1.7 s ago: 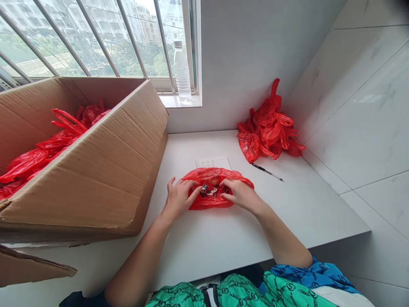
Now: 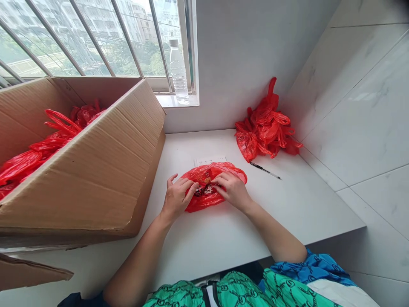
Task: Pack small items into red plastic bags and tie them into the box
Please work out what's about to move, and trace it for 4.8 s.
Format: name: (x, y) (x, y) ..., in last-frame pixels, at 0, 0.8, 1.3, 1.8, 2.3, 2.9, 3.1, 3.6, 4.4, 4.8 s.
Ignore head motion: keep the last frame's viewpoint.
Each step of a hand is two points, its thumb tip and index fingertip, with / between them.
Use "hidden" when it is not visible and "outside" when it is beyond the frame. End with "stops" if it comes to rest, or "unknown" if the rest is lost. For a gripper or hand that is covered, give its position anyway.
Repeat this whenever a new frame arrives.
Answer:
red plastic bag: (212, 184) (209, 188) (209, 186) (211, 184) (210, 190) (199, 191) (197, 192) (195, 192) (217, 182) (215, 195)
left hand: (196, 184)/(196, 192) (191, 212)/(189, 199) (197, 213)/(192, 201) (160, 142)/(152, 131) (209, 159)/(199, 135) (196, 162)/(201, 149) (195, 158)/(207, 154) (180, 153)/(186, 152) (214, 168)/(215, 167) (213, 189)/(213, 173)
right hand: (216, 185)/(213, 184) (240, 179)/(240, 173) (237, 153)/(239, 155) (255, 129)/(250, 120) (209, 147)/(198, 145) (205, 170)/(203, 169) (207, 164)/(206, 163) (228, 182)/(243, 195) (221, 176)/(220, 158) (210, 199)/(211, 172)

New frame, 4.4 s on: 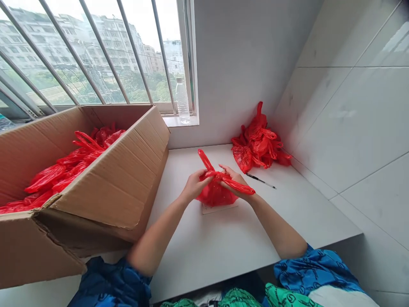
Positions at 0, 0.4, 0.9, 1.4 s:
red plastic bag: (217, 188) (215, 202) (213, 211) (214, 212)
left hand: (213, 175)/(214, 175) (213, 196)/(213, 182) (214, 207)/(210, 189) (214, 207)/(211, 190)
right hand: (219, 183)/(218, 167) (211, 206)/(211, 180) (213, 212)/(211, 190) (213, 212)/(211, 190)

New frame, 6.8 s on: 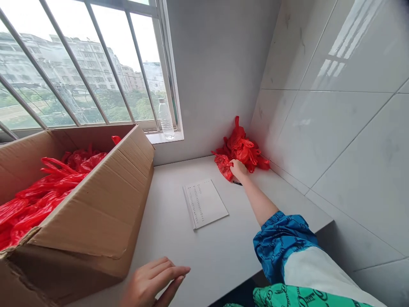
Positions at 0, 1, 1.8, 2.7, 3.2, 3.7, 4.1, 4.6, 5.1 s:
red plastic bag: (225, 166) (208, 211) (214, 240) stops
black pen: (237, 182) (237, 182) (222, 186) (212, 178) (201, 178) (203, 178) (204, 179) (200, 180) (205, 188)
black pen cap: hidden hidden (215, 188) (194, 208) (196, 211) (196, 212) (197, 212) (192, 208) (193, 206)
left hand: (181, 279)/(193, 275) (205, 208)/(209, 209) (216, 222)/(214, 204) (194, 210)/(192, 223) (195, 213)/(194, 225) (195, 213)/(194, 225) (196, 214)/(194, 225) (192, 209)/(197, 211) (192, 210)/(196, 211)
right hand: (232, 166)/(230, 164) (217, 202)/(219, 205) (224, 191)/(221, 191) (219, 180)/(215, 182) (205, 190)/(207, 193) (205, 190)/(208, 194) (205, 190)/(208, 193) (203, 194)/(207, 198) (197, 199)/(202, 203)

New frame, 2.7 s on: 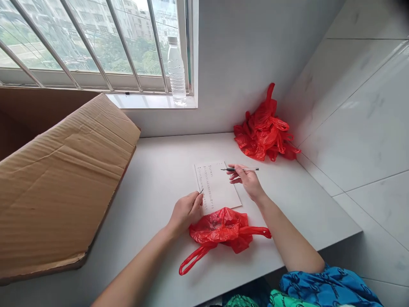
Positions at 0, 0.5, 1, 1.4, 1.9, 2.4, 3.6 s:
black pen: (240, 170) (220, 165) (222, 165) (222, 166) (225, 174) (229, 185) (221, 202)
black pen cap: (201, 192) (203, 195) (204, 196) (204, 196) (199, 192) (201, 191) (209, 199)
left hand: (201, 195)/(198, 209) (202, 198)/(200, 210) (203, 198)/(200, 210) (203, 199)/(200, 210) (199, 193)/(204, 195) (199, 196)/(203, 195) (205, 205)/(207, 206)
right hand: (236, 166)/(230, 166) (215, 173)/(217, 176) (215, 173)/(218, 177) (216, 172)/(218, 177) (215, 180)/(219, 185) (209, 187)/(213, 191) (230, 193)/(229, 195)

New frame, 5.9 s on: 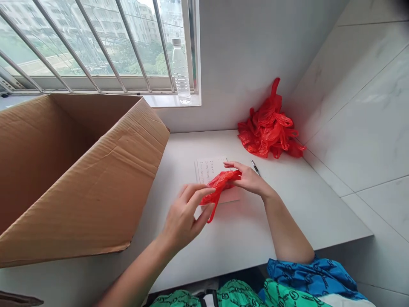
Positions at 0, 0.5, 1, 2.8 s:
red plastic bag: (220, 184) (214, 185) (219, 183) outside
left hand: (207, 208)/(214, 193) (197, 175)/(201, 166) (216, 179)/(214, 166) unknown
right hand: (226, 181)/(223, 164) (230, 172)/(228, 163) (224, 172)/(220, 163) (212, 192)/(211, 189)

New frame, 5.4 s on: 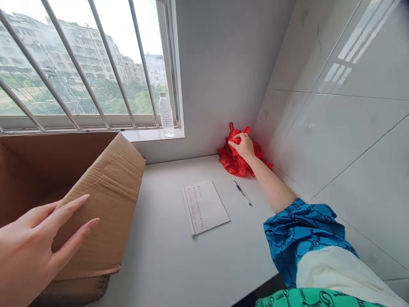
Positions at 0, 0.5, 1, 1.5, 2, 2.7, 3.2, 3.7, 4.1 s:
red plastic bag: (238, 138) (206, 204) (204, 203) stops
right hand: (233, 143)/(235, 140) (220, 180)/(218, 176) (209, 199)/(211, 197) (213, 194)/(215, 194) (204, 206)/(205, 192) stops

